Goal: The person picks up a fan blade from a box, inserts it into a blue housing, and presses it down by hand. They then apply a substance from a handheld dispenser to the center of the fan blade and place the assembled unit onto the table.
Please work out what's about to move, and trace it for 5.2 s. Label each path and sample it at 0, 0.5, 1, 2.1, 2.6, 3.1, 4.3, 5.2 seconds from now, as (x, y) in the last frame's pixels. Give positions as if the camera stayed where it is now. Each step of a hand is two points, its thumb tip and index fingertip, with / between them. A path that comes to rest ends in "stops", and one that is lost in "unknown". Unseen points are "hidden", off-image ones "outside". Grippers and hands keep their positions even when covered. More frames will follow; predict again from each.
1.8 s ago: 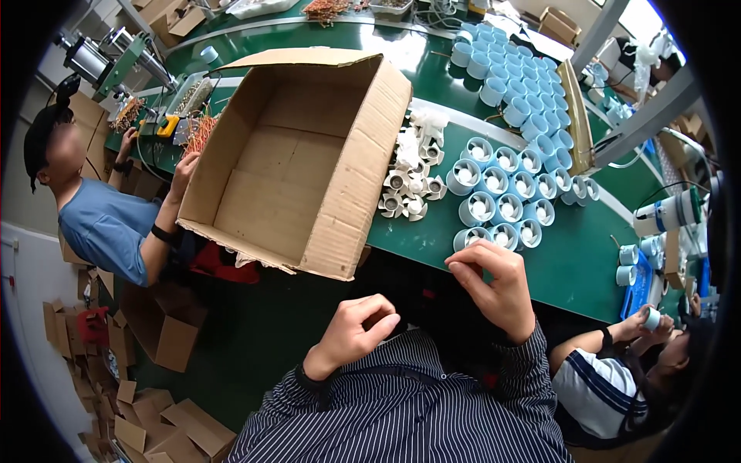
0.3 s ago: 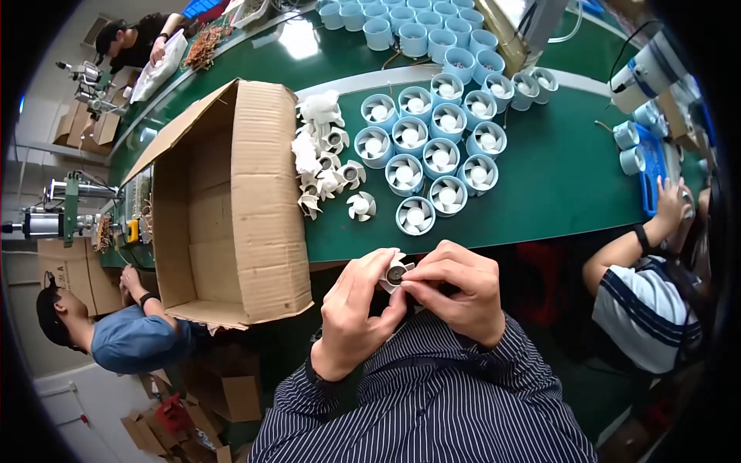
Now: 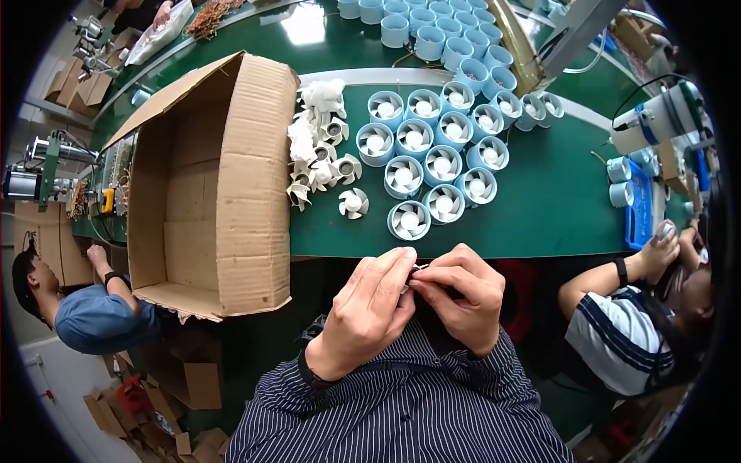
white fan blade: (412, 275) (441, 261) (440, 255) (436, 258) (400, 278) (340, 200) stops
white fan blade: (353, 203) (353, 203) (353, 203) (353, 203) (337, 234) (327, 292) (362, 282) (392, 278)
left hand: (400, 285)/(411, 249) (423, 279)/(430, 242) (426, 274)/(434, 237) (396, 254)/(382, 222) (344, 251)/(330, 213) (322, 299)/(328, 269) (358, 296)/(360, 259) (389, 293)/(389, 255)
right hand: (415, 283)/(417, 272) (431, 271)/(440, 262) (436, 264)/(444, 255) (442, 265)/(446, 254) (409, 282)/(412, 271) (356, 210)/(353, 191) (377, 283)/(377, 279) (402, 282)/(405, 275)

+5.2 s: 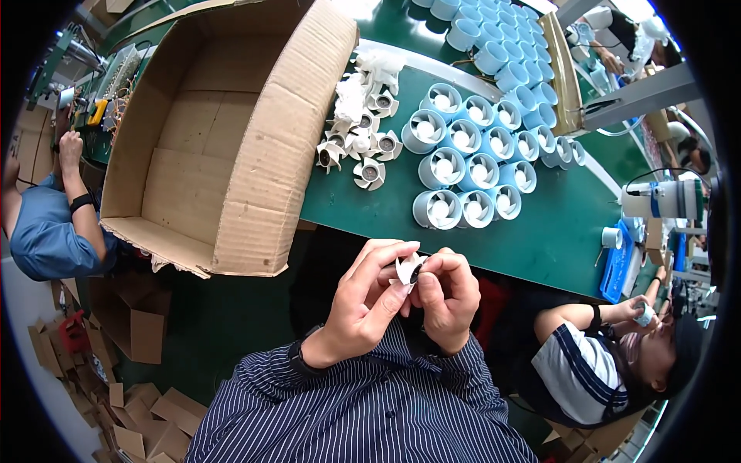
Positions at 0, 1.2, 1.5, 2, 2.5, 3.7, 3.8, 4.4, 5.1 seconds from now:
white fan blade: (410, 270) (418, 259) (423, 264) (389, 229) (411, 206) stops
blue housing with white fan: (438, 210) (438, 210) (438, 210) (438, 210) (438, 210) (523, 208) (526, 209) (539, 250) (535, 248)
blue housing with white fan: (424, 131) (424, 131) (424, 131) (424, 131) (424, 131) (424, 131) (424, 131) (442, 138) (501, 180)
left hand: (405, 284)/(414, 245) (408, 275)/(415, 237) (410, 278)/(421, 240) (388, 251)/(388, 215) (374, 226)/(364, 187) (407, 233)/(412, 209) (409, 234)/(415, 209) (434, 160)/(435, 83) (496, 205)/(505, 140)
right hand: (416, 275)/(420, 269) (415, 282)/(420, 266) (429, 271)/(436, 254) (424, 274)/(432, 263) (454, 269)/(466, 253) (514, 227)/(532, 222) (517, 228)/(534, 223) (522, 249)/(564, 236) (506, 248)/(554, 227)

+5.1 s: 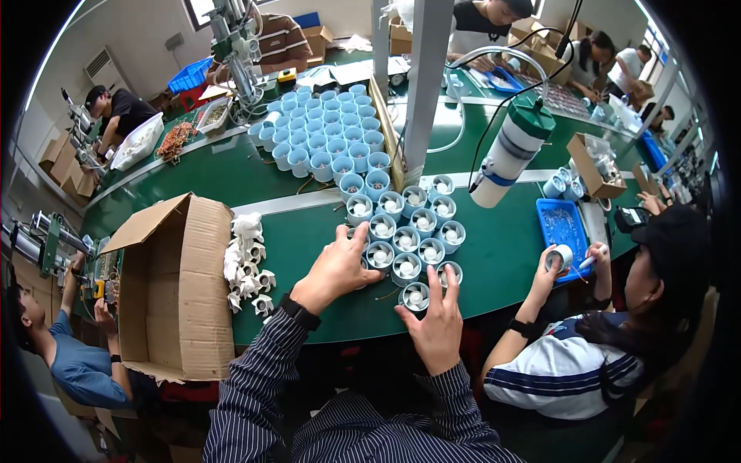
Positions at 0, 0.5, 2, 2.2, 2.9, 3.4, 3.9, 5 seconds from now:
blue housing with wire: (352, 186) (352, 186) (352, 186) (352, 186) (352, 186) (352, 186) (352, 186) (374, 186)
blue housing with white fan: (415, 297) (480, 277) (496, 268) (496, 268) (496, 268) (496, 268) (496, 268) hidden
left hand: (379, 279)/(363, 223) (456, 258)/(437, 215) (429, 216)/(437, 183) (418, 180)/(420, 159) (491, 176)/(489, 171) (464, 169)/(469, 169) (460, 192)/(456, 186) (290, 343)/(271, 317)
right hand: (400, 309)/(433, 268) (461, 285)/(490, 258) (454, 303)/(474, 292) (450, 295)/(477, 285) (467, 287)/(525, 274) (479, 296)/(522, 275) (443, 316)/(469, 287) (384, 173)/(376, 165)

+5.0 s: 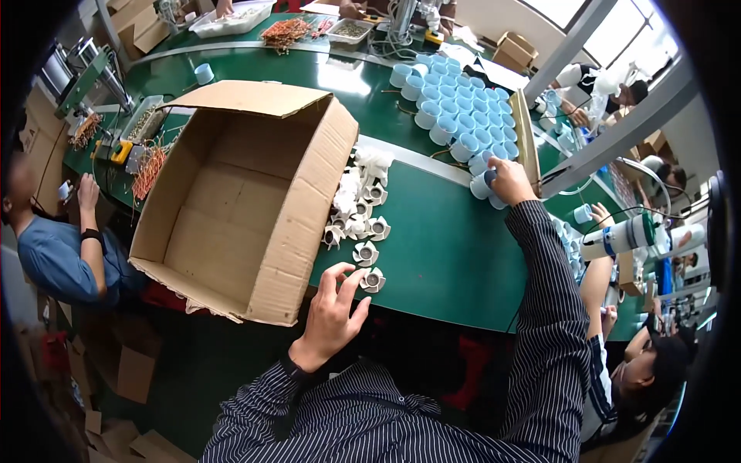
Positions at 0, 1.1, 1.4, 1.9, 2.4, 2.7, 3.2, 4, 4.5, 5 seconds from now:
blue housing with wire: (483, 185) (473, 188) (471, 189) (469, 191) (450, 168) (437, 200) (462, 266) stops
blue housing: (498, 200) (498, 200) (490, 197) (477, 191) (464, 185) (456, 211) (481, 275) (487, 275) stops
white dispenser with green cap: (619, 237) (619, 237) (619, 237) (619, 237) (619, 237) (619, 237) (619, 237) (598, 242) (557, 251) (550, 256)
left hand: (367, 302)/(364, 270) (371, 287)/(369, 267) (372, 288)/(370, 269) (371, 287)/(369, 269) (371, 287)/(369, 268) (369, 289)/(367, 270) (393, 306)/(399, 286) (405, 305)/(413, 287) (412, 305)/(419, 288) (412, 305)/(421, 288)
right hand: (490, 177)/(486, 167) (492, 184)/(489, 169) (488, 185)/(487, 174) (486, 194)/(488, 180) (469, 162)/(465, 155) (455, 189)/(447, 181) (479, 260)/(483, 251) (587, 244)/(591, 219) (531, 260)/(541, 231) (523, 262)/(539, 238)

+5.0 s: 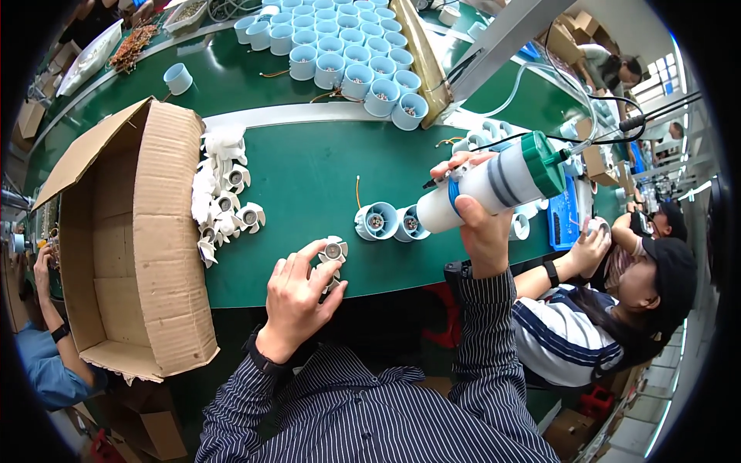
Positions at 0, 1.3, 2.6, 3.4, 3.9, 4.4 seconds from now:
white fan blade: (333, 250) (333, 250) (333, 250) (346, 253) (372, 278) (418, 223)
white fan blade: (332, 279) (332, 279) (332, 279) (340, 287) (350, 304) (353, 292)
white dispenser with green cap: (492, 183) (441, 185) (434, 191) (564, 169) (598, 130) (598, 130)
left hand: (338, 284)/(337, 264) (338, 285)/(336, 262) (339, 284)/(336, 263) (349, 290)/(350, 265) (365, 319)/(368, 290) (364, 307)/(367, 282)
right hand: (454, 201)/(470, 159) (411, 203)/(428, 154) (415, 202)/(433, 154) (513, 205)/(556, 177) (383, 286)/(386, 275) (430, 217)/(432, 225)

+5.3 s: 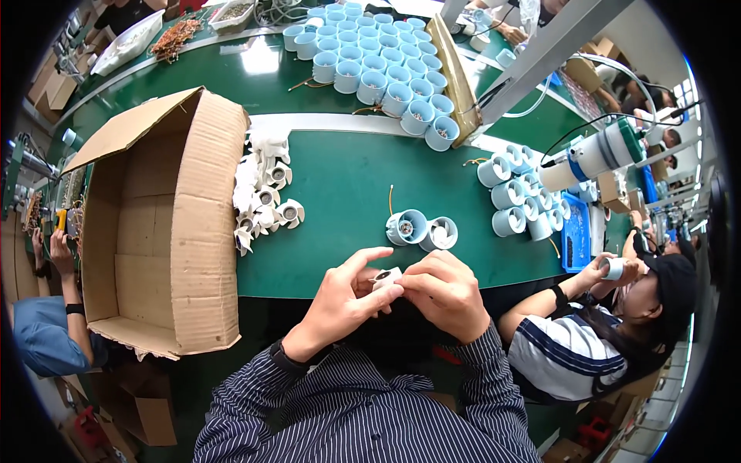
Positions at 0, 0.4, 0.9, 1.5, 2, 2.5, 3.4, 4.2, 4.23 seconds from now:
white fan blade: (387, 279) (412, 229) (407, 225) hidden hidden hidden hidden hidden hidden
white fan blade: (291, 213) (291, 213) (291, 213) (291, 213) (291, 211) (338, 263) (350, 274) stops
left hand: (395, 290)/(391, 253) (360, 277)/(361, 262) (360, 279)/(362, 258) (369, 279)/(369, 249) (306, 231)/(306, 208) (347, 274)/(348, 247) (360, 280)/(357, 258) stops
right hand: (405, 283)/(406, 276) (426, 224)/(433, 220) (413, 227)/(420, 210) (485, 207)/(495, 177) (380, 254)/(380, 246) (375, 250)/(377, 244) (367, 269)/(367, 261) (377, 280)/(366, 271) (378, 279)/(366, 268)

